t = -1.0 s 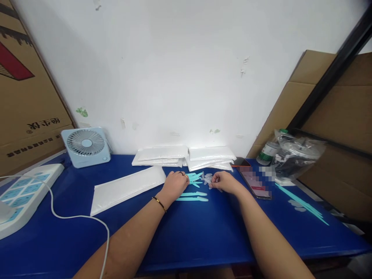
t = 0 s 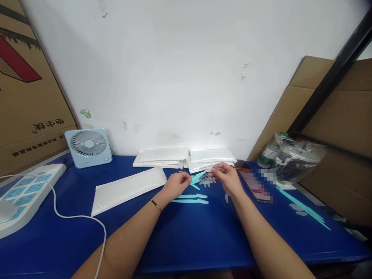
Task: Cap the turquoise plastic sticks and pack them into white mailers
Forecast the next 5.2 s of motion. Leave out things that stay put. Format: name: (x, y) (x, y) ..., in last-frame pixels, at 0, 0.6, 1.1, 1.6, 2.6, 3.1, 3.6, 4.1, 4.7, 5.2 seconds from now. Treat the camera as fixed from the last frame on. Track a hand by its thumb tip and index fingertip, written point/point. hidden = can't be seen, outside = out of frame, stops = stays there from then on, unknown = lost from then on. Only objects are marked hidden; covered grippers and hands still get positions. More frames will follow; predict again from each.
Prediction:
left hand: (191, 179)/(190, 183) (190, 187)/(190, 186) (185, 184)/(183, 181) (188, 183)/(186, 182) (186, 184)/(185, 180) (182, 179)/(182, 181) (181, 178)/(182, 181) (184, 177)/(185, 179) (185, 178)/(186, 180) (187, 181)/(187, 183)
right hand: (214, 169)/(215, 168) (232, 203)/(227, 196) (212, 181)/(209, 181) (209, 177)/(209, 176) (217, 177)/(217, 178) (216, 172)/(215, 170) (212, 172)/(212, 172) (211, 171)/(212, 174) (210, 172)/(211, 175) (209, 175)/(209, 179)

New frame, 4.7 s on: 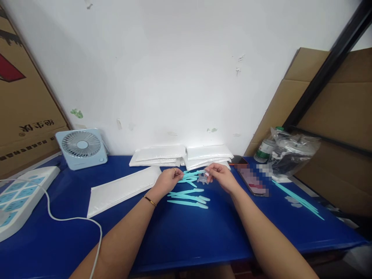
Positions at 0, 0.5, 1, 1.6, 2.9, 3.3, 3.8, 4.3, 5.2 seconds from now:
left hand: (182, 176)/(183, 178) (183, 179)/(184, 181) (180, 180)/(181, 183) (182, 177)/(182, 180) (187, 174)/(187, 175) (186, 175)/(185, 176) (190, 177)/(189, 180) (183, 180)/(182, 180) (190, 183)/(188, 185)
right hand: (207, 169)/(207, 172) (205, 172)/(206, 176) (205, 178)/(205, 181) (201, 179)/(200, 180) (210, 184)/(209, 182) (209, 184)/(207, 180) (205, 183)/(204, 183) (207, 182)/(205, 183) (205, 185)/(204, 188)

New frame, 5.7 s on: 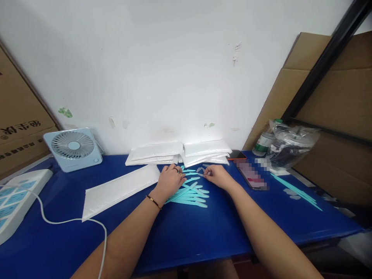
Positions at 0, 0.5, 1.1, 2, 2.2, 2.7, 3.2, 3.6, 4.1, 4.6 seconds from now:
left hand: (186, 177)/(185, 178) (190, 186)/(190, 181) (191, 182)/(188, 173) (193, 186)/(195, 177) (183, 178)/(184, 173) (180, 176)/(181, 177) (179, 176)/(179, 176) (180, 175)/(180, 176) (185, 179)/(184, 179) (177, 174)/(176, 175)
right hand: (205, 176)/(205, 177) (202, 178)/(200, 180) (199, 170)/(198, 171) (198, 175)/(196, 173) (202, 174)/(200, 174) (199, 173)/(195, 173) (202, 168)/(201, 170) (199, 171)/(196, 170) (196, 177)/(192, 174) (207, 170)/(204, 169)

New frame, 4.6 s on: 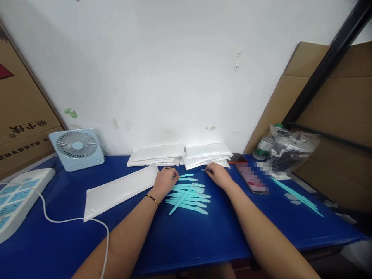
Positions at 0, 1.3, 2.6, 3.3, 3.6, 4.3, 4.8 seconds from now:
white padded mailer: (122, 191) (122, 191) (122, 191) (122, 191) (122, 191) (121, 191) (142, 205)
bundle of turquoise sticks: (188, 198) (189, 196) (193, 182) (193, 190) (193, 180) (199, 178) (204, 182)
left hand: (178, 176)/(177, 177) (184, 179)/(183, 176) (186, 188)/(187, 180) (187, 189)/(196, 168) (171, 160)/(168, 151) (144, 190)/(148, 173) (169, 200)/(173, 165)
right hand: (208, 172)/(205, 171) (193, 180)/(193, 176) (193, 181)/(192, 162) (195, 191)/(194, 185) (199, 185)/(198, 182) (199, 182)/(200, 182) (207, 189)/(207, 190)

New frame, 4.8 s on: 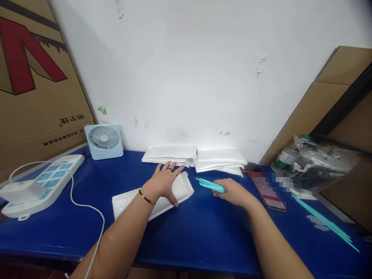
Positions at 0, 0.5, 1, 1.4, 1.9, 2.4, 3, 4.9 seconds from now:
white padded mailer: (153, 198) (150, 192) (173, 190) (172, 186) (162, 176) (167, 169) (190, 218) (168, 146)
bundle of turquoise sticks: (213, 186) (209, 185) (206, 188) (203, 181) hidden hidden hidden hidden
left hand: (178, 198)/(185, 165) (170, 197)/(179, 166) (184, 202)/(201, 170) (189, 190)/(195, 156) (188, 173)/(171, 137) (187, 171)/(178, 137) (186, 177)/(196, 158) unknown
right hand: (217, 193)/(216, 194) (215, 190)/(213, 189) (214, 185)/(211, 186) (207, 176)/(197, 167) (186, 140)/(181, 137) (195, 147)/(197, 145) (210, 232)/(207, 228) (196, 148)/(195, 146)

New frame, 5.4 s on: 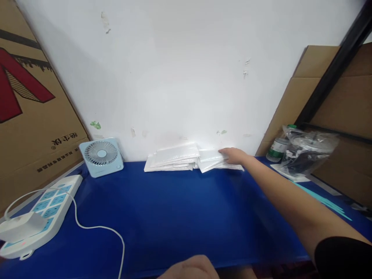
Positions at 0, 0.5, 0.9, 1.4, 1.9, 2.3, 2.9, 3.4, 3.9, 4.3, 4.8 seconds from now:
white padded mailer: (219, 155) (228, 146) (201, 190) (212, 180) (190, 163) (174, 149) (137, 190) stops
bundle of turquoise sticks: hidden hidden hidden (236, 195) (208, 190) (206, 191) (212, 209) (203, 208) (212, 202) (206, 204) (206, 204)
turquoise plastic stick: hidden hidden hidden hidden hidden hidden hidden hidden hidden (205, 192) (201, 180)
right hand: (229, 161)/(220, 151) (244, 142)/(240, 140) (225, 202)/(215, 190) (222, 209)/(219, 177) (214, 199)/(210, 180) (214, 198)/(210, 181) (222, 216)/(213, 196) (209, 201)/(207, 180) (212, 189)/(210, 186) (210, 194)/(210, 190) (214, 179)/(215, 179)

